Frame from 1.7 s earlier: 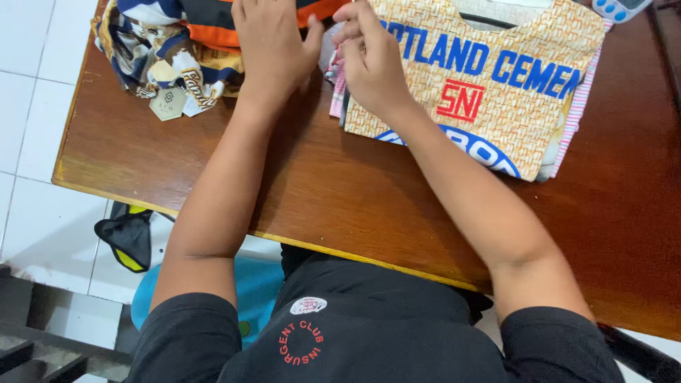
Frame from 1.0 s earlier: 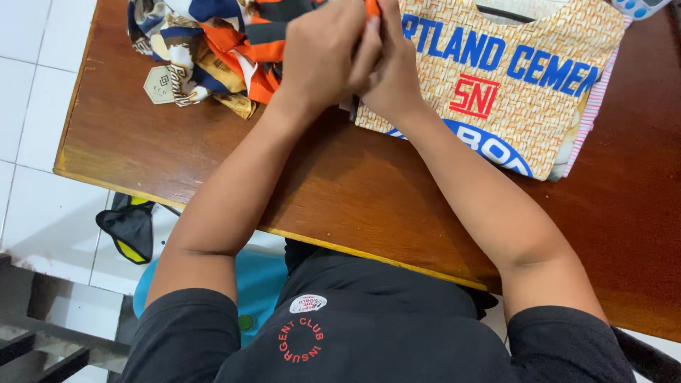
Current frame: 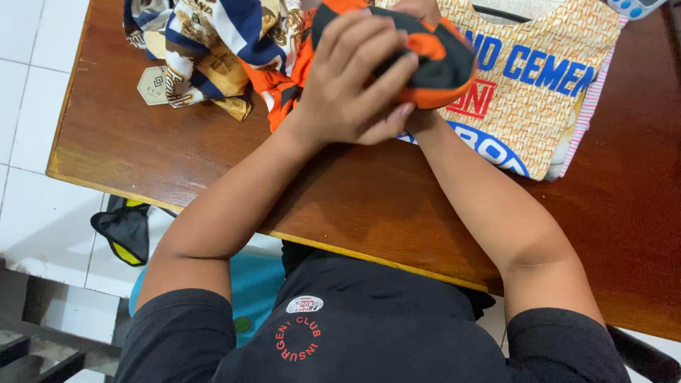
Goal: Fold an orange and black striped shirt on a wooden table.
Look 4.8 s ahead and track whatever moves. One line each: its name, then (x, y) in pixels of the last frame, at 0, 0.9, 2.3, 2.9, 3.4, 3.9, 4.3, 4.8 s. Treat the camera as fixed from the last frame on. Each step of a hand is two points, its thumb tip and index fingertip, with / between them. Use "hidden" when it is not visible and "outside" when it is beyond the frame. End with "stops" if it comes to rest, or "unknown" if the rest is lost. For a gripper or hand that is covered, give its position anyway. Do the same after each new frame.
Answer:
orange and black shirt: (388, 62) (381, 90) (495, 195) (477, 193) (458, 178) (459, 153) (457, 153) (464, 157)
left hand: (408, 108)/(411, 63) (382, 101)/(387, 20) (420, 71)/(394, 34) (450, 174)/(443, 164) (419, 111)/(431, 113) (404, 61)/(398, 81) stops
right hand: (401, 24)/(379, 36) (363, 71)/(382, 80) (525, 174)/(486, 149) (470, 193)/(473, 164) (496, 200)/(493, 161) (527, 136)/(511, 116) (526, 136)/(506, 122) (583, 113)/(531, 95)

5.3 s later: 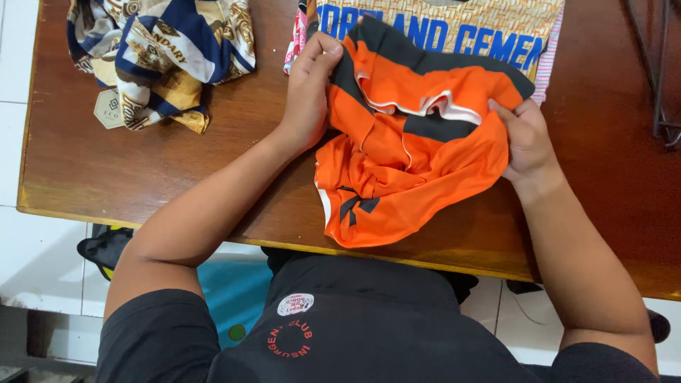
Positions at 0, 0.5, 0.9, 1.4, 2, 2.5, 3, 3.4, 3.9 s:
orange and black shirt: (415, 136) (421, 139) (426, 141) (422, 143) (415, 151) (412, 154) (430, 141) (424, 140) (417, 143)
left hand: (340, 49)/(333, 67) (352, 50)/(352, 63) (359, 60)/(343, 62) (386, 95)/(369, 101) (378, 108)/(365, 106) (377, 102)/(359, 107) (359, 85)/(348, 99) (325, 60)/(330, 72) (309, 32)/(315, 52)
right hand: (489, 104)/(477, 88) (519, 91)/(488, 90) (549, 88)/(513, 79) (534, 75)/(500, 75) (543, 70)/(550, 92) (517, 84)/(508, 99) (625, 83)/(619, 95) (606, 74)/(596, 93) (564, 80)/(565, 86)

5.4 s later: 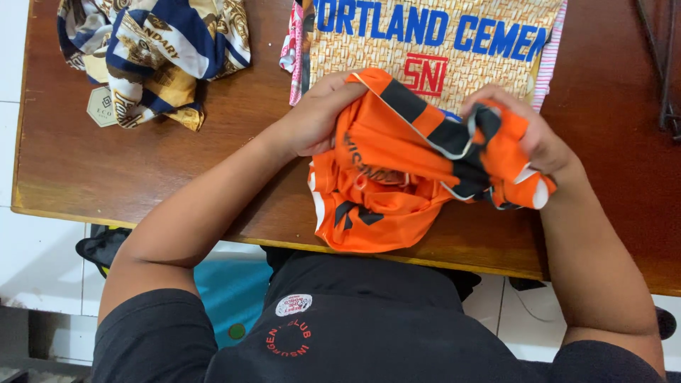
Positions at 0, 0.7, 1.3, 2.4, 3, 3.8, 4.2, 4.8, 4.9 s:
orange and black shirt: (417, 162) (419, 176) (428, 171) (426, 158) (421, 163) (429, 149) (428, 138) (424, 125) (429, 121)
left hand: (369, 82)/(384, 92) (391, 130)/(404, 132) (382, 130)/(387, 116) (374, 128)/(402, 71) (370, 118)/(386, 95) (338, 52)/(348, 70) (324, 41)/(327, 62) (305, 61)/(342, 36) (305, 58)/(356, 13)
right hand: (532, 146)/(466, 113) (512, 166)/(491, 162) (520, 157)/(486, 136) (520, 149)/(481, 102) (521, 160)/(513, 158) (537, 142)/(517, 133) (524, 124)/(505, 111) (559, 63)/(535, 45) (565, 61)/(537, 46)

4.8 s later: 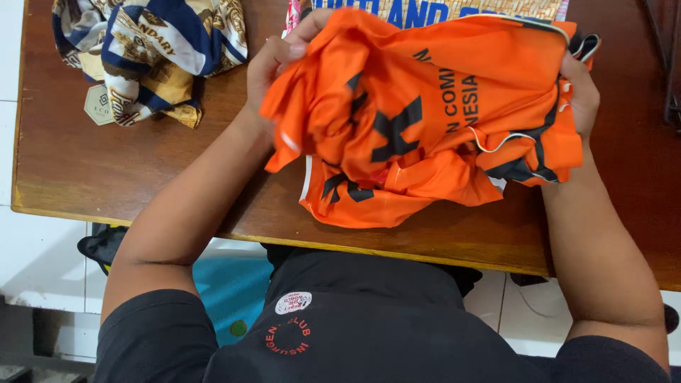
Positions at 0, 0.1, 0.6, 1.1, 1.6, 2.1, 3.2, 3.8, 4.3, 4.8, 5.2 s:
orange and black shirt: (420, 119) (425, 115) (432, 123) (433, 124) (428, 126) (413, 117) (419, 158) (412, 117) (413, 115) (418, 130) (413, 153)
left hand: (299, 56)/(337, 30) (299, 53)/(350, 6) (345, 92)/(365, 22) (328, 64)/(340, 34) (321, 43)/(332, 33) (277, 23)/(274, 1) (352, 123)/(397, 103) (270, 23)/(260, 33) (276, 26)/(317, 2) (373, 116)/(384, 93) (420, 160)/(404, 133)
right hand: (557, 55)/(533, 37) (563, 53)/(535, 37) (543, 56)/(522, 41) (536, 57)/(517, 42) (520, 82)/(520, 65) (527, 70)/(510, 55) (508, 111)/(469, 115) (611, 37)/(559, 36) (537, 69)/(520, 54) (489, 102)/(509, 51) (430, 177)/(430, 125)

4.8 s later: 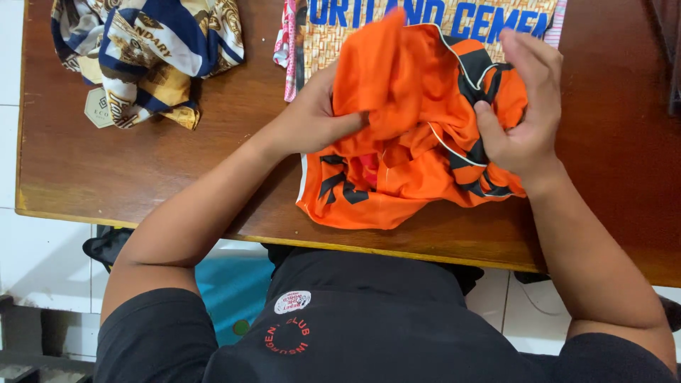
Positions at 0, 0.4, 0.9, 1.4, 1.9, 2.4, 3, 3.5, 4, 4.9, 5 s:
orange and black shirt: (413, 128) (408, 151) (448, 132) (447, 116) (448, 112) (460, 93) (455, 118) (450, 116) (446, 114) (467, 87) (466, 88)
left hand: (368, 114)/(378, 91) (414, 158)/(397, 131) (386, 143)/(397, 89) (354, 54)/(349, 67) (337, 76)/(360, 86) (334, 91)/outside (344, 82)/(348, 75) (335, 70)/(348, 66) (312, 36)/(314, 39) (362, 45)/(350, 52) (365, 45)/(351, 54)
right hand: (484, 98)/(503, 45) (427, 175)/(426, 122) (567, 72)/(574, 75) (596, 48)/(565, 72) (612, 37)/(579, 48) (649, 46)/outside (564, 57)/(570, 25) (544, 81)/(571, 8) (552, 83)/(549, 19) (563, 49)/outside (554, 55)/outside

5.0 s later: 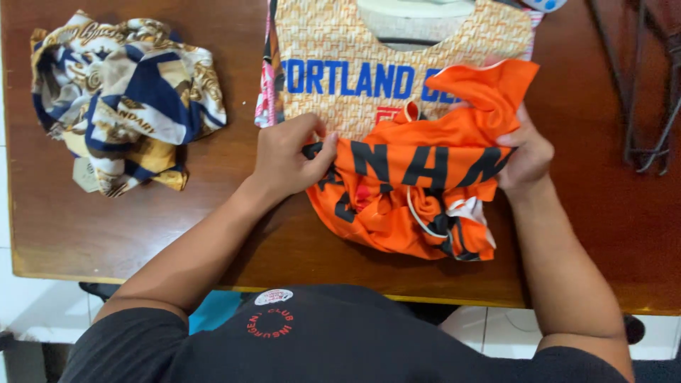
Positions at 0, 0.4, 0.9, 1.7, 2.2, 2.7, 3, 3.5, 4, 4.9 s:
orange and black shirt: (424, 170) (420, 170) (416, 168) (400, 196) (367, 232) (397, 222) (388, 213) (393, 206) (373, 218) (382, 214)
navy, white and gold patterned shirt: (128, 100) (128, 100) (128, 100) (125, 113) (63, 136) (44, 146) stops
left hand: (331, 136)/(319, 142) (336, 131)/(317, 142) (331, 127)/(315, 138) (245, 96)/(237, 102) (169, 132)/(155, 139) (283, 189)/(287, 184) (245, 176)/(227, 180) (247, 171)/(245, 151) (271, 155)/(297, 163) (265, 187)/(204, 184)
right hand: (498, 145)/(487, 70) (496, 149)/(496, 88) (487, 139)/(486, 80) (472, 155)/(469, 118) (397, 240)/(406, 208) (465, 227)/(482, 196) (508, 201)/(534, 184) (528, 197)/(544, 177) (438, 205)/(448, 150) (513, 182)/(513, 186)

